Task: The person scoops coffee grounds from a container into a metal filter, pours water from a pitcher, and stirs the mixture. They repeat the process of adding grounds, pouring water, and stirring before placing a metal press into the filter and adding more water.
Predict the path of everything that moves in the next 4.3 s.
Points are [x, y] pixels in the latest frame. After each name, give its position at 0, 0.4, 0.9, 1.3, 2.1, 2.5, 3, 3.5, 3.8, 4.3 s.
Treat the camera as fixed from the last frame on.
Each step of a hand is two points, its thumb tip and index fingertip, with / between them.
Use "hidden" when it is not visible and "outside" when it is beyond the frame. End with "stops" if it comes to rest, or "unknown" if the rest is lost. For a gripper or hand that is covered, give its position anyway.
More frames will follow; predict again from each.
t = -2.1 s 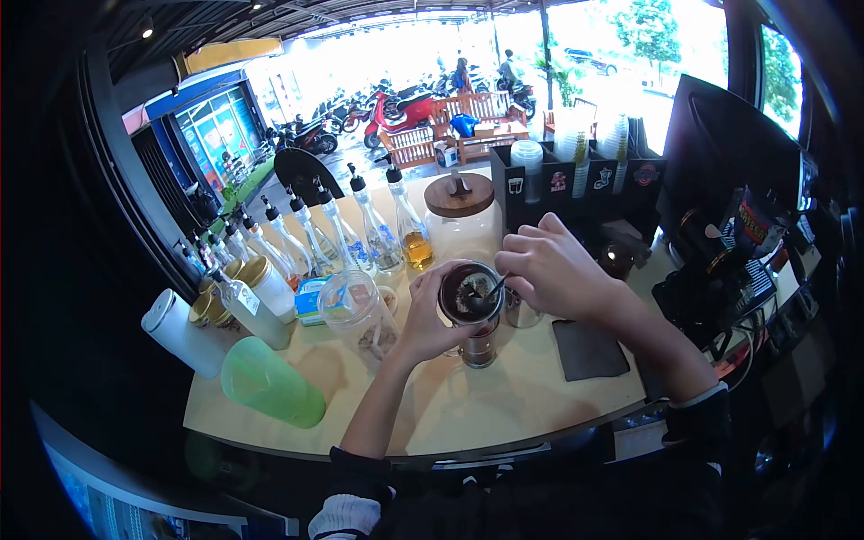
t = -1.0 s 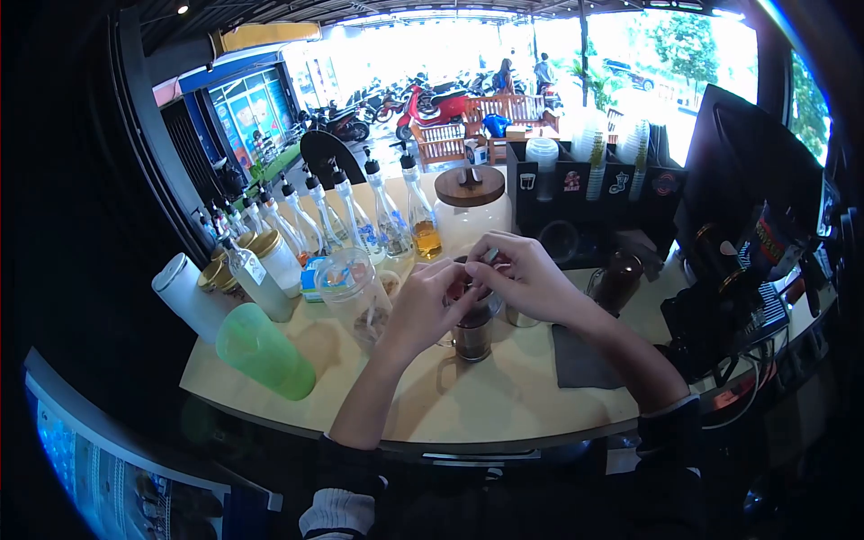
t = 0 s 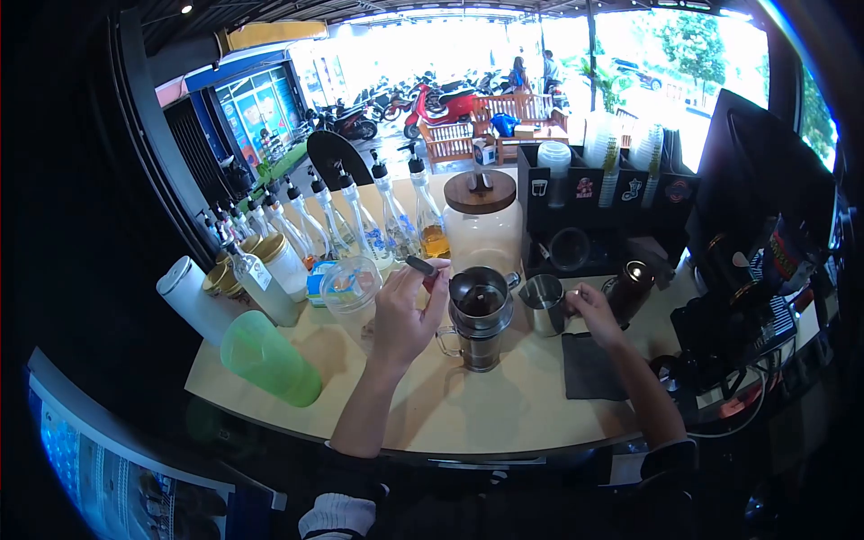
metal spoon: [437, 275] [431, 270] [436, 273] [434, 271] [436, 270] [429, 268] [416, 267] [416, 273] stops
steel pitcher: [544, 304] [569, 261] [532, 248] [516, 251] [512, 254] [513, 253] [516, 243] [501, 237] [499, 246] hidden
left hand: [444, 272]/[444, 261] [437, 264]/[432, 257] [443, 265]/[435, 257] [443, 263]/[433, 254] [443, 263]/[435, 255] [437, 262]/[427, 251] [423, 260]/[413, 249] [421, 263]/[412, 253] [423, 266]/[413, 257] [427, 268]/[419, 259]
right hand: [566, 290]/[568, 299] [594, 237]/[601, 248] [549, 222]/[568, 223] [527, 228]/[551, 224] [518, 238]/[542, 225] [523, 235]/[542, 224] [527, 222]/[547, 215] [509, 220]/[532, 212] [507, 226]/[530, 218] unknown

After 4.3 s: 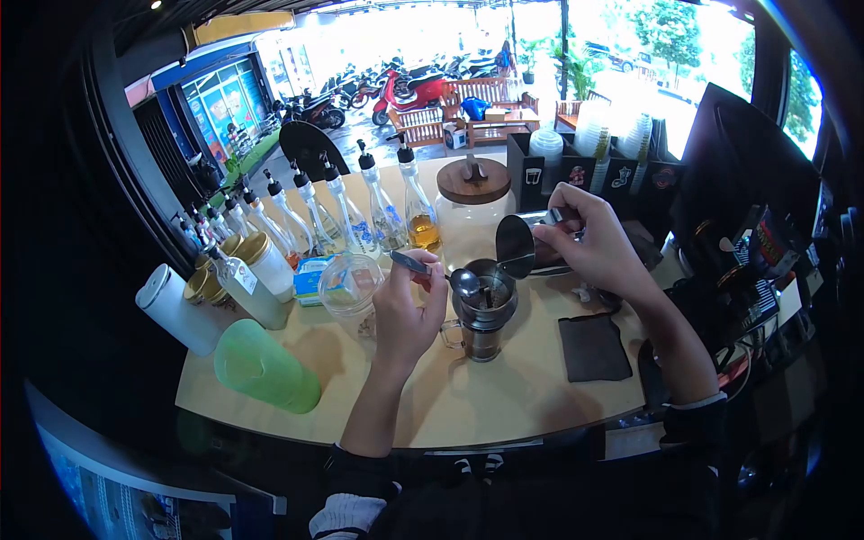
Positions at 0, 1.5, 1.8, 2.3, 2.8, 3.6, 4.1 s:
metal spoon: [435, 273] [441, 271] [447, 283] [465, 283] [488, 285] [523, 287] [521, 270]
steel pitcher: hidden [562, 269] [545, 296] [532, 300] [534, 309] stops
left hand: [440, 265]/[430, 256] [446, 270]/[445, 259] [451, 280]/[449, 270] [459, 284]/[465, 276] [495, 302]/[502, 273] [492, 313]/[471, 259] [483, 319]/[476, 253]

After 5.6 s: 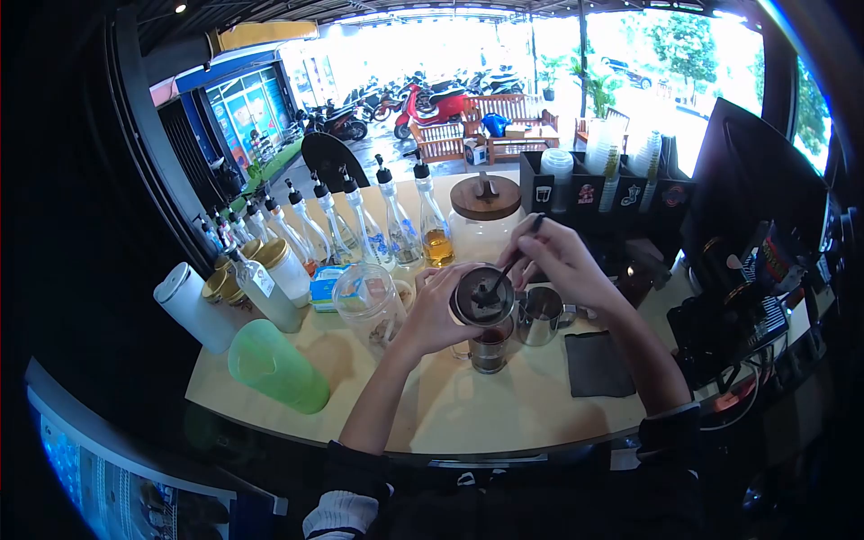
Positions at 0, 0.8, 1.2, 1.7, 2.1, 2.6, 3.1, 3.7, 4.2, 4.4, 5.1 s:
metal spoon: [510, 263] [543, 351] [531, 365] stops
metal coffee filter: [483, 297] [482, 295] [488, 303] [488, 308] [490, 306] [493, 301] [495, 300] [495, 301] stops
steel pitcher: [539, 316] [539, 316] [539, 316] [542, 317] [559, 311] [566, 269] [553, 268] [551, 270] [548, 271] [547, 271] [530, 277]
left hand: [486, 327]/[480, 263] [499, 316]/[468, 269] [506, 324]/[473, 275] [505, 330]/[472, 280] [506, 329]/[474, 278] [509, 327]/[476, 272] stops
right hand: [522, 235]/[515, 244] [548, 353]/[541, 349] [545, 384]/[537, 378] [567, 311]/[565, 307] [577, 288]/[576, 299] [576, 240]/[587, 247] [555, 241]/[573, 239] [548, 246]/[568, 238] [543, 249]/[563, 241] [539, 249]/[559, 242] [523, 255]/[539, 239]

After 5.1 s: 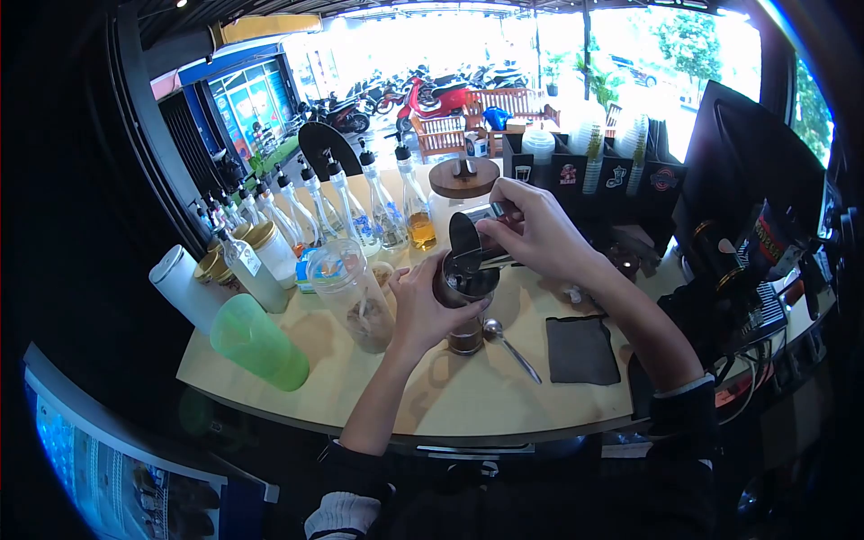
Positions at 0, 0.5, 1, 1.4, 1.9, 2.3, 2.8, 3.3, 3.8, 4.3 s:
metal coffee filter: [466, 281] [463, 277] [451, 269] [445, 268] [454, 279] [455, 281] [446, 287] stops
steel pitcher: [482, 239] [494, 236] [528, 242] [539, 282] [529, 302] [526, 303] [501, 307] stops
clear plastic coffee container: [351, 293] [351, 293] [351, 293] [351, 293] [351, 293] [351, 293] [351, 293] [355, 299] [385, 306] hidden
left hand: [485, 302]/[449, 249] [479, 302]/[447, 247] [470, 291]/[434, 241] [465, 293]/[430, 244] [467, 301]/[437, 250] [470, 306]/[438, 253] [390, 320]/[345, 273] [373, 335]/[340, 288] [388, 347]/[358, 292] unknown
right hand: [482, 222]/[500, 207] [498, 222]/[518, 211] [541, 212]/[554, 222] [554, 255]/[564, 264] [551, 279]/[557, 290] [551, 287]/[555, 297] [530, 256]/[540, 235] [326, 268]/[333, 265] [378, 320]/[379, 317] [379, 326]/[377, 322]

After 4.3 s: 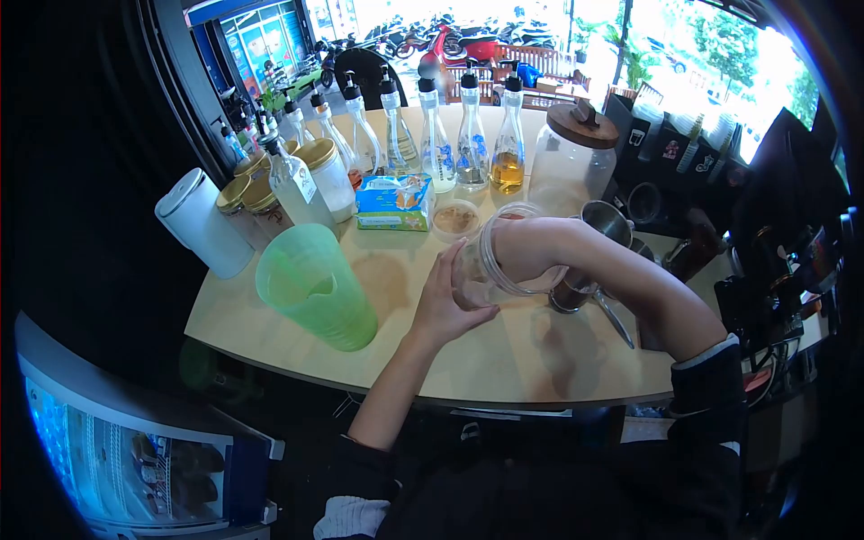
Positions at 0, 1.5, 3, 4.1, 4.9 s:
clear plastic coffee container: hidden [497, 251] [488, 247] [482, 242] [478, 245]
white plastic scoop: hidden [510, 249] [625, 228] [609, 217] [474, 270]
right hand: [504, 276]/[495, 271] [556, 245]/[541, 237] [664, 244]/[657, 225] [651, 246]/[643, 224] [495, 198]/[488, 194]

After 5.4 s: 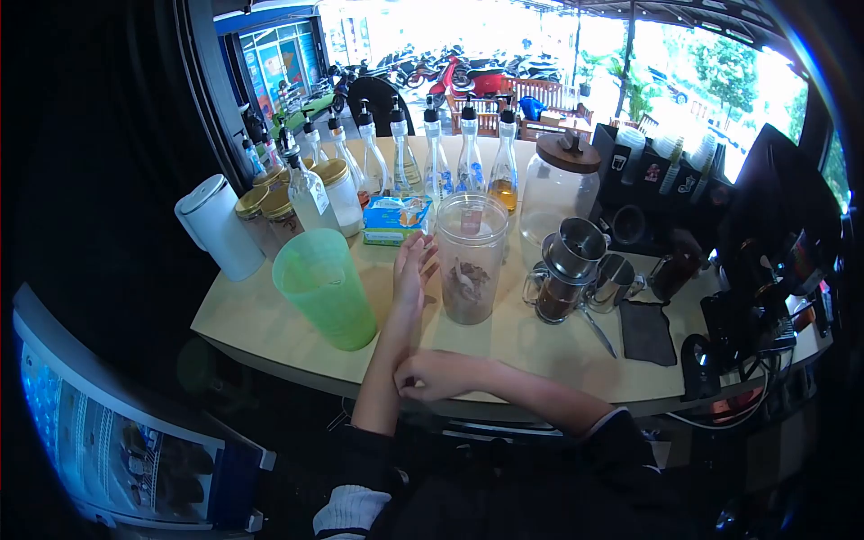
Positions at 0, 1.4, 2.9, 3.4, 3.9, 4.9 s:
steel pitcher: [612, 281] [608, 283] [636, 216] [628, 214] stops
left hand: [417, 238]/[418, 229] [595, 270]/[564, 226] [589, 281]/[562, 242] stops
right hand: [409, 387]/[407, 383] [637, 281]/[636, 276] [645, 187]/[662, 196] [633, 189]/[652, 190] stops

